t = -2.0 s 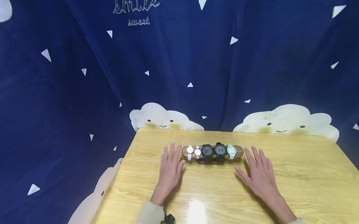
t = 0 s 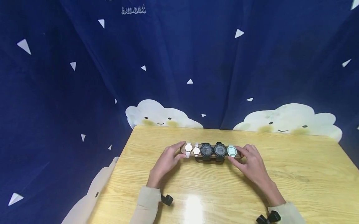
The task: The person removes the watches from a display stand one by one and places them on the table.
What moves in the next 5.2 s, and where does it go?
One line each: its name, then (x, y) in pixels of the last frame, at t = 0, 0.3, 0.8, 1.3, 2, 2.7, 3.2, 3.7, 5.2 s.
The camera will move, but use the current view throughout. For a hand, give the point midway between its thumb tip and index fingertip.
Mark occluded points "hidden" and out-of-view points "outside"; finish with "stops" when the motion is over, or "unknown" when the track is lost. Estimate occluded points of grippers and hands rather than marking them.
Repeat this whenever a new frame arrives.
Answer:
mint green digital watch: (232, 151) (231, 151) (232, 151) (232, 152) (235, 152) (238, 152) (242, 151) (245, 150) (253, 151)
right hand: (233, 154) (233, 154) (233, 154) (233, 154) (237, 153) (239, 154) (244, 153) (247, 152) (255, 153)

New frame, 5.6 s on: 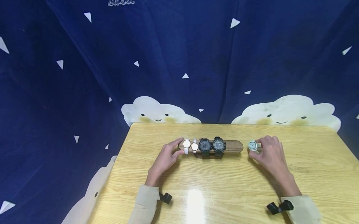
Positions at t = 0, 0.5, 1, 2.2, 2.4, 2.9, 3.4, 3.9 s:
right hand: (255, 148) (256, 147) (257, 147) (257, 147) (257, 146) (252, 141) (243, 143) (235, 147)

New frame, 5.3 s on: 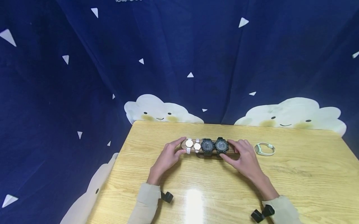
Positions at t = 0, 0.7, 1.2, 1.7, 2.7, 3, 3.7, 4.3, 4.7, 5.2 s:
black round digital watch: (222, 146) (222, 145) (222, 146) (222, 146) (227, 146) (228, 146) (229, 146) (233, 146) (234, 147) (237, 147)
right hand: (225, 149) (224, 148) (223, 148) (224, 148) (229, 148) (230, 148) (232, 148) (235, 148) (237, 148) (239, 149)

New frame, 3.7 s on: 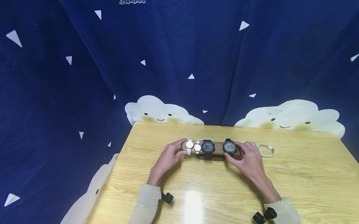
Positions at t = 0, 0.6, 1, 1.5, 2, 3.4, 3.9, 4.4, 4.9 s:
black round digital watch: (229, 147) (233, 147) (235, 148) (237, 148) (238, 148) (250, 145) (257, 144) (265, 143) (272, 143)
right hand: (232, 149) (235, 149) (237, 149) (239, 150) (241, 150) (253, 148) (259, 146) (267, 145) (274, 145)

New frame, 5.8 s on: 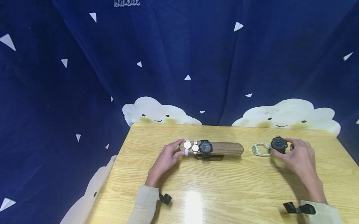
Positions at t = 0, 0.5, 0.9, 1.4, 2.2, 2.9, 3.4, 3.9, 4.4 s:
black round digital watch: (279, 144) (282, 146) (283, 149) (283, 149) (283, 150) (287, 152) stops
right hand: (279, 146) (283, 148) (285, 150) (286, 151) (286, 151) (274, 146) (262, 147) (250, 150) (241, 149)

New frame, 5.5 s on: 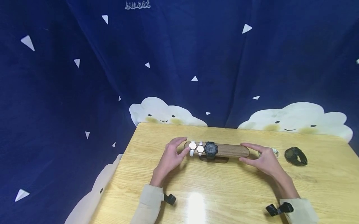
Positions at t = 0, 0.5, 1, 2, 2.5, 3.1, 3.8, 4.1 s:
larger white strap analog watch: (192, 146) (192, 145) (193, 146) (190, 146) (186, 146) (182, 144) (174, 142) (173, 143)
left hand: (190, 143) (195, 146) (194, 147) (192, 148) (188, 147) (183, 146) (176, 144) (175, 145)

